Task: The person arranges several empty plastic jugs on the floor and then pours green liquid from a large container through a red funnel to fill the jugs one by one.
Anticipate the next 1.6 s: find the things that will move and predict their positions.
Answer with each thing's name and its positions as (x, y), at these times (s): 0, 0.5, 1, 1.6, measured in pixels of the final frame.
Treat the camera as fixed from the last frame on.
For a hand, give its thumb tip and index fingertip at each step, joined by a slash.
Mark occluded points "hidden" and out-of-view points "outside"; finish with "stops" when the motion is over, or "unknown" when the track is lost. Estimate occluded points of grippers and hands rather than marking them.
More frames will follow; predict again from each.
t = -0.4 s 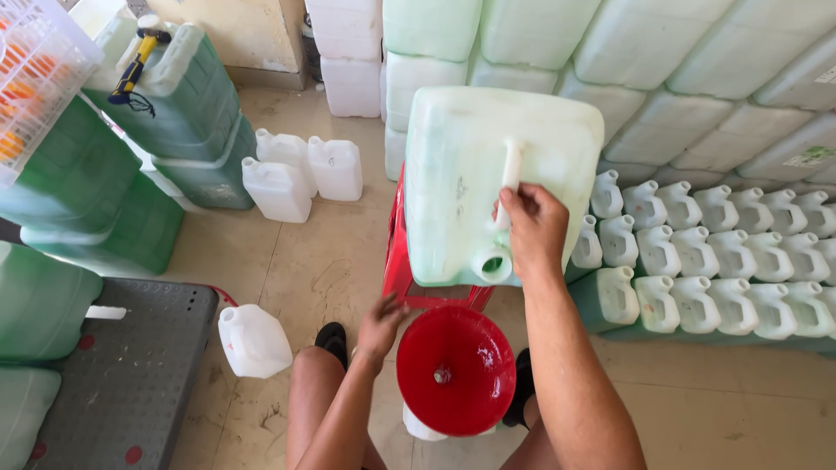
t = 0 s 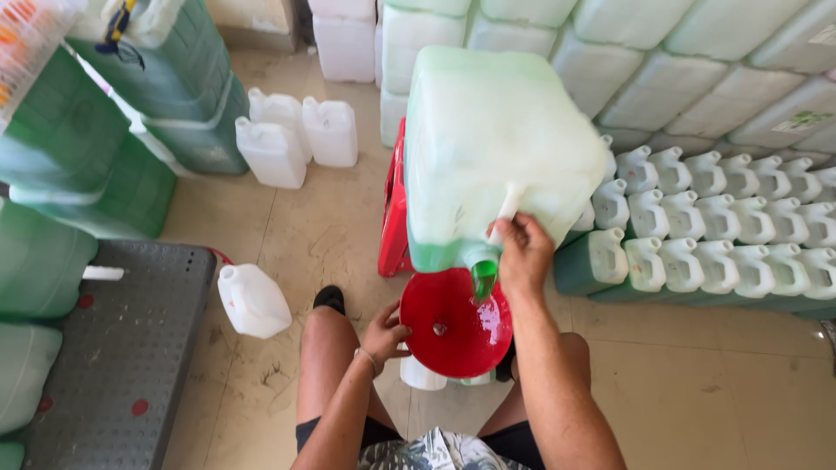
large translucent container of green liquid: (500, 157) (488, 159) (484, 166) (483, 166)
right hand: (498, 219)/(499, 215) (485, 249)/(486, 244) (484, 256)/(484, 254) (489, 241)/(485, 244)

